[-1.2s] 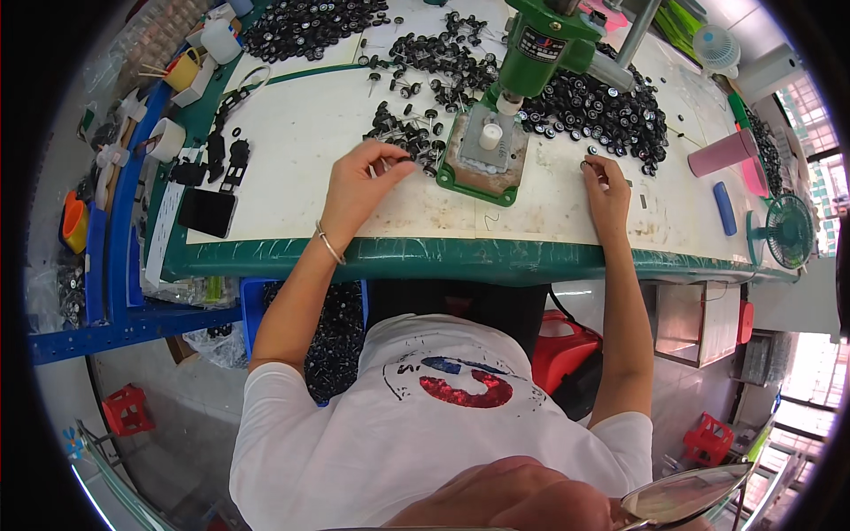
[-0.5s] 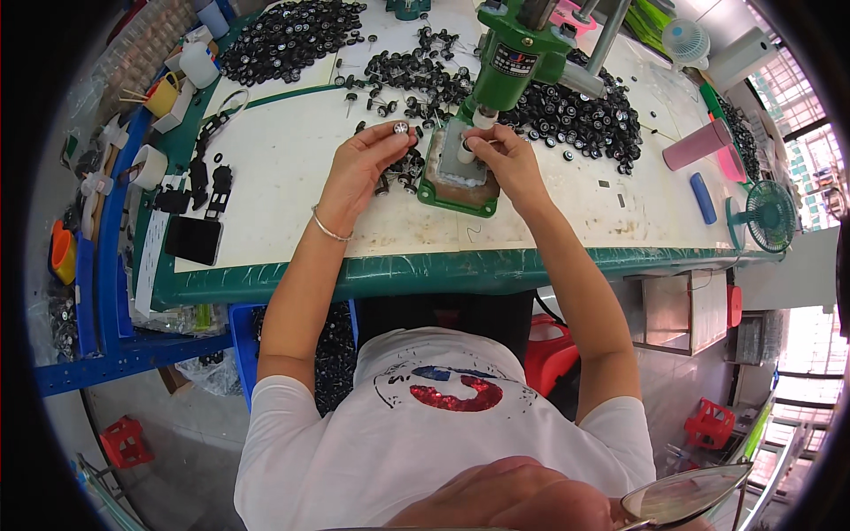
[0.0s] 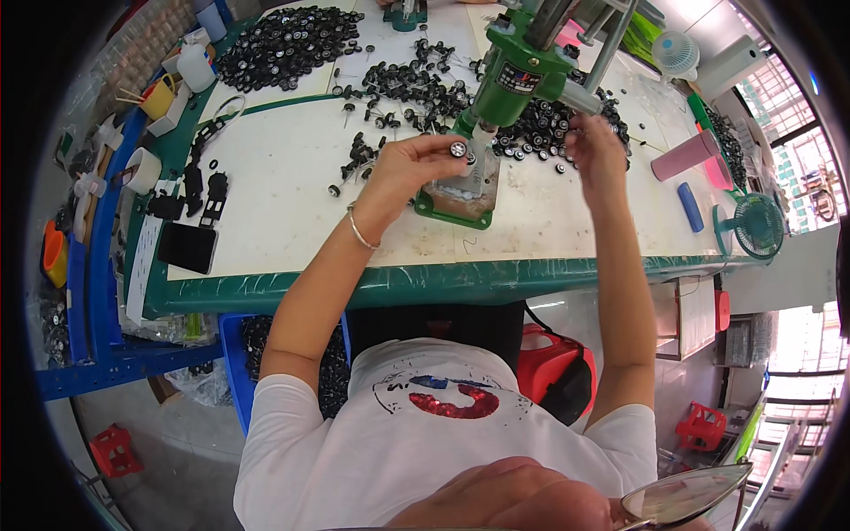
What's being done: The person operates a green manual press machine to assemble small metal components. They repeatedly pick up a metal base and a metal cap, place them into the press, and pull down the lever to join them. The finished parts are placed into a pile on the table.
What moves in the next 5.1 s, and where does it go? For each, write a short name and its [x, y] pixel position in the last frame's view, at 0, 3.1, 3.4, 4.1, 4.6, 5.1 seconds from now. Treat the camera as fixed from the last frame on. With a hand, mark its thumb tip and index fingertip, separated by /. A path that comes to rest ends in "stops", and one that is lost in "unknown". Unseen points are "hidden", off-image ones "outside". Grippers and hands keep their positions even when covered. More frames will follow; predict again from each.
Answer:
metal press lever: [610, 46] hidden [588, 70] hidden hidden hidden
black wheel with metal axle: [457, 149] [460, 129] [441, 137] hidden hidden hidden
black wheel with metal axle: hidden hidden hidden hidden [366, 125] [322, 199]
left hand: [458, 161]/[460, 144] [463, 138]/[462, 142] [443, 142]/[436, 158] [444, 122]/[438, 129] [379, 142]/[384, 135] [348, 212]/[353, 193]

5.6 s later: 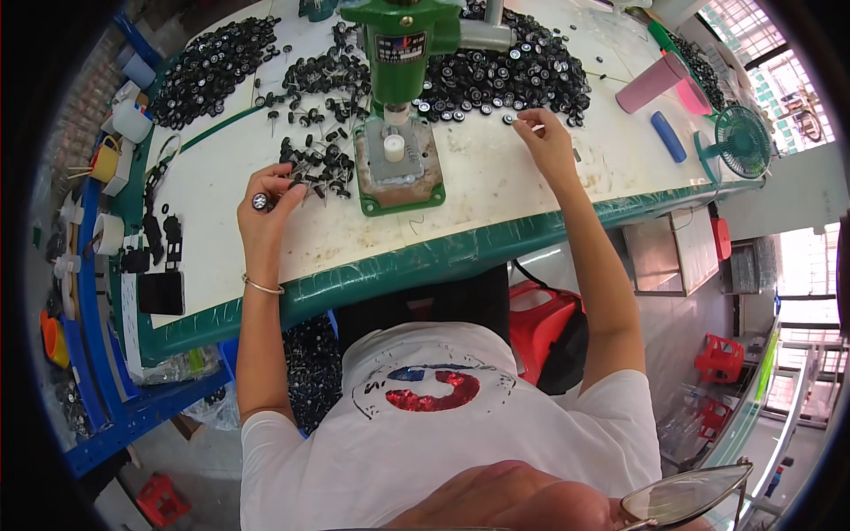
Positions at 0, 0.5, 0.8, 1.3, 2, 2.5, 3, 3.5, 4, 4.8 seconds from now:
metal press lever: [494, 11] [494, 11] [494, 11] [494, 11] [499, 7] [508, 0] outside stops
black wheel with metal axle: [260, 202] [311, 170] [342, 158] [376, 140] [367, 143] [361, 147] [312, 133] [329, 197] [291, 149] [350, 142]
black wheel with metal axle: hidden [351, 144] [374, 130] hidden hidden hidden [335, 114] hidden hidden hidden
small black wheel cap: [509, 119] [409, 140] [393, 143] [395, 144] [397, 146] [397, 146] [361, 132] hidden hidden hidden
black wheel with metal axle: hidden hidden hidden hidden hidden hidden hidden hidden [319, 141] [379, 126]
small black wheel cap: hidden hidden hidden hidden hidden hidden hidden hidden [482, 106] [394, 145]
left hand: [299, 188]/[292, 187] [354, 157]/[358, 147] [375, 147]/[375, 140] [411, 134]/[410, 124] [408, 135]/[409, 123] [402, 141]/[401, 127] [352, 120]/[357, 111] [344, 196]/[342, 183] [314, 138]/[320, 138] [382, 140]/[377, 138]
right hand: [514, 125]/[518, 121] [422, 148]/[417, 130] [400, 157]/[397, 135] [522, 5]/[499, 5] unknown

